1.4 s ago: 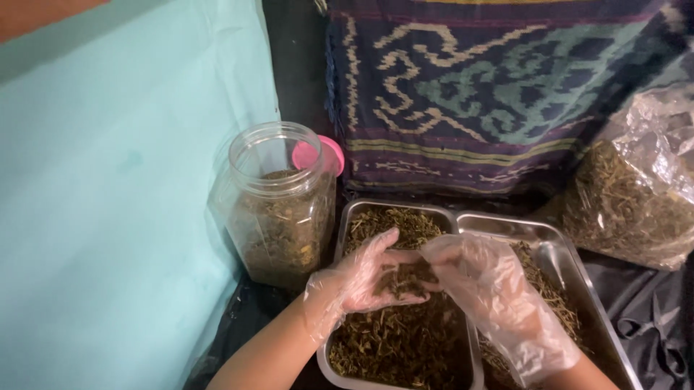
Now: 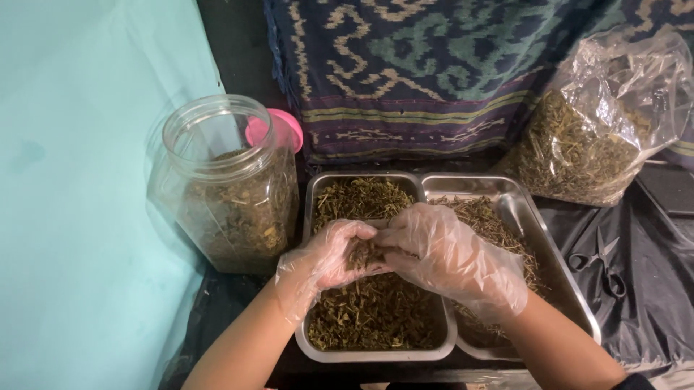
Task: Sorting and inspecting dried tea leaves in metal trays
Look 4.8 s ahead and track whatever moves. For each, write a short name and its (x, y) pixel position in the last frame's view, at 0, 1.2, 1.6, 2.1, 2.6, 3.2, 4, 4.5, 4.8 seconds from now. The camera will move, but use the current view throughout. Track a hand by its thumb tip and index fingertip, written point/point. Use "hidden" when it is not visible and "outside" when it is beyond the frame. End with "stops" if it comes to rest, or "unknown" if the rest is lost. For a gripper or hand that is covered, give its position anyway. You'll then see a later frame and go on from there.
left hand: (369, 234)/(392, 224) (371, 221)/(388, 227) (376, 220)/(392, 227) (373, 217)/(384, 225) (376, 211)/(387, 226) (377, 213)/(393, 227) (380, 210)/(390, 223) (369, 206)/(396, 232) (373, 205)/(409, 232)
right hand: (384, 248)/(387, 249) (398, 237)/(395, 239) (397, 237)/(392, 239) (388, 247)/(381, 247) (397, 246)/(395, 249) (409, 231)/(406, 236) (392, 238)/(383, 232) (398, 235)/(390, 236) (423, 226)/(405, 223)

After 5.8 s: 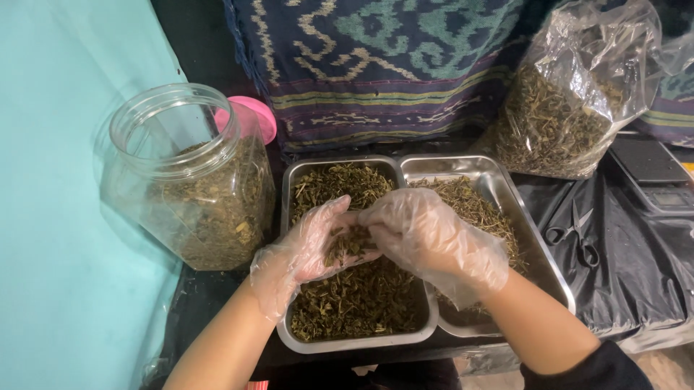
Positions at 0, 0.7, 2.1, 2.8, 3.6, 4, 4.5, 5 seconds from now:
left hand: (354, 196)/(384, 215) (347, 194)/(386, 218) (345, 191)/(372, 217) (350, 190)/(378, 210) (347, 198)/(367, 214) (347, 198)/(370, 215) (347, 200)/(379, 209) (350, 204)/(372, 213)
right hand: (370, 227)/(360, 229) (412, 212)/(397, 215) (343, 253)/(334, 245) (368, 226)/(353, 212) (364, 251)/(353, 250) (364, 257)/(355, 253) (403, 211)/(390, 210) (365, 242)/(360, 246)

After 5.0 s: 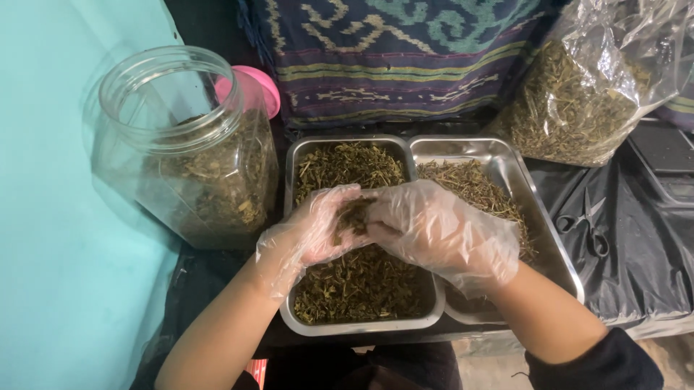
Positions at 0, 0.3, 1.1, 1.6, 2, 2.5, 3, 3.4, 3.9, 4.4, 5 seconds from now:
small handful of dried tea leaves: (352, 218) (359, 217) (355, 222) (353, 225) (357, 223) (355, 214) (349, 210) (344, 207) (337, 202) (319, 193) (323, 192)
left hand: (359, 186)/(381, 196) (363, 176)/(385, 196) (342, 166)/(379, 201) (342, 167)/(383, 197) (353, 161)/(387, 190) (355, 179)/(379, 188) (342, 168)/(337, 194) (346, 169)/(332, 197) (346, 168)/(351, 183) (329, 166)/(330, 179) (332, 166)/(334, 178)
right hand: (377, 227)/(371, 231) (383, 199)/(371, 195) (344, 235)/(323, 227) (360, 225)/(352, 219) (361, 223)/(352, 216) (369, 220)/(358, 222) (380, 265)/(391, 260) (367, 251)/(378, 247) (370, 219)/(389, 243) (379, 208)/(389, 230) (358, 227)/(355, 232)

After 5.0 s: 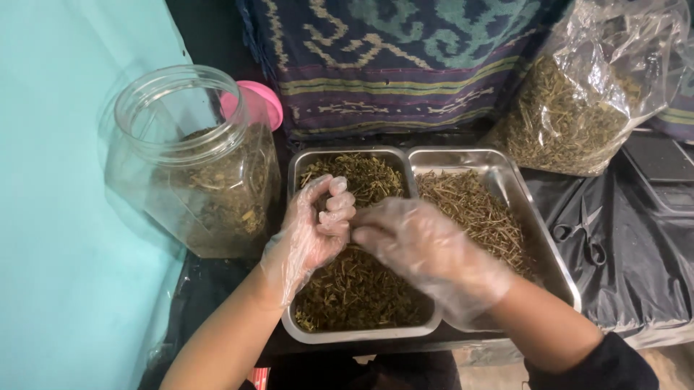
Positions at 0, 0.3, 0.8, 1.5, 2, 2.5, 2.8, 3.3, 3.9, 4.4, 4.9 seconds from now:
left hand: (331, 179)/(332, 190) (331, 177)/(337, 186) (325, 173)/(351, 171) (333, 156)/(313, 198) outside/(106, 36) (157, 14)/(185, 74) outside/(160, 49) outside/(163, 71) (358, 184)/(358, 183) (350, 200)/(354, 188) (349, 178)/(355, 166)
right hand: (355, 237)/(352, 242) (356, 233)/(354, 236) (429, 202)/(434, 188) (374, 265)/(388, 266) (365, 269)/(383, 257) (365, 267)/(389, 260) (365, 266)/(390, 259) (366, 255)/(377, 234) (384, 237)/(360, 199) (392, 252)/(364, 212) (363, 286)/(327, 256)

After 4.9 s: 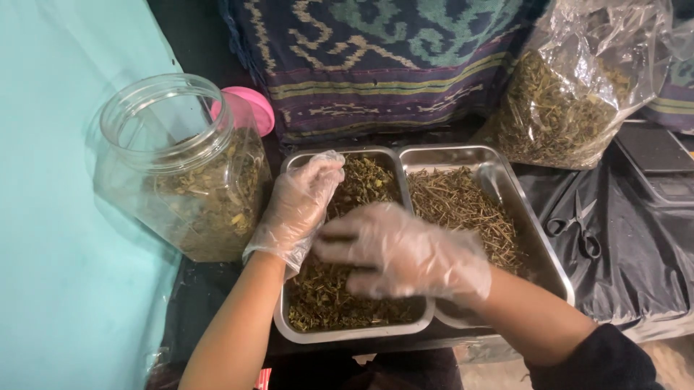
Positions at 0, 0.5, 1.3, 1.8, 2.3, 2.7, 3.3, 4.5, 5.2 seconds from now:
left hand: (337, 173)/(343, 162) (330, 162)/(337, 155) (330, 161)/(344, 160) (330, 165)/(340, 162) (347, 178)/(343, 174) (368, 215)/(356, 179) (363, 222)/(364, 189) (345, 178)/(358, 178) (341, 195)/(346, 189)
right hand: (351, 279)/(316, 250) (364, 216)/(337, 202) (371, 213)/(351, 192) (358, 264)/(357, 244) (360, 240)/(359, 243) (395, 195)/(372, 186) (379, 211)/(363, 190) (377, 208)/(366, 196) (369, 223)/(357, 214)

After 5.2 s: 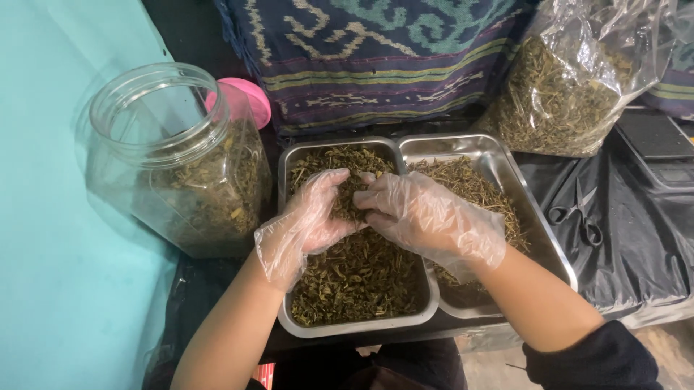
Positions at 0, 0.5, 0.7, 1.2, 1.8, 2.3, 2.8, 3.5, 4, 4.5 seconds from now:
larger handful of dried tea leaves: (348, 199) (345, 199) (347, 199) (351, 201) (348, 212) (346, 207) (345, 206) (339, 217) (342, 212) (349, 198)
left hand: (340, 188)/(344, 181) (333, 176)/(340, 185) (343, 172)/(354, 178) (349, 176)/(354, 180) (366, 180)/(369, 179) (359, 183)/(366, 184) (356, 177)/(364, 182) (366, 200)/(369, 197) (362, 193)/(369, 193) (345, 170)/(369, 175)
right hand: (370, 215)/(357, 206) (373, 217)/(354, 209) (372, 207)/(358, 200) (382, 200)/(368, 188) (377, 199)/(370, 190) (383, 193)/(372, 188) (376, 193)/(371, 191) (376, 187)/(375, 198) (413, 178)/(400, 183) (393, 183)/(386, 184)

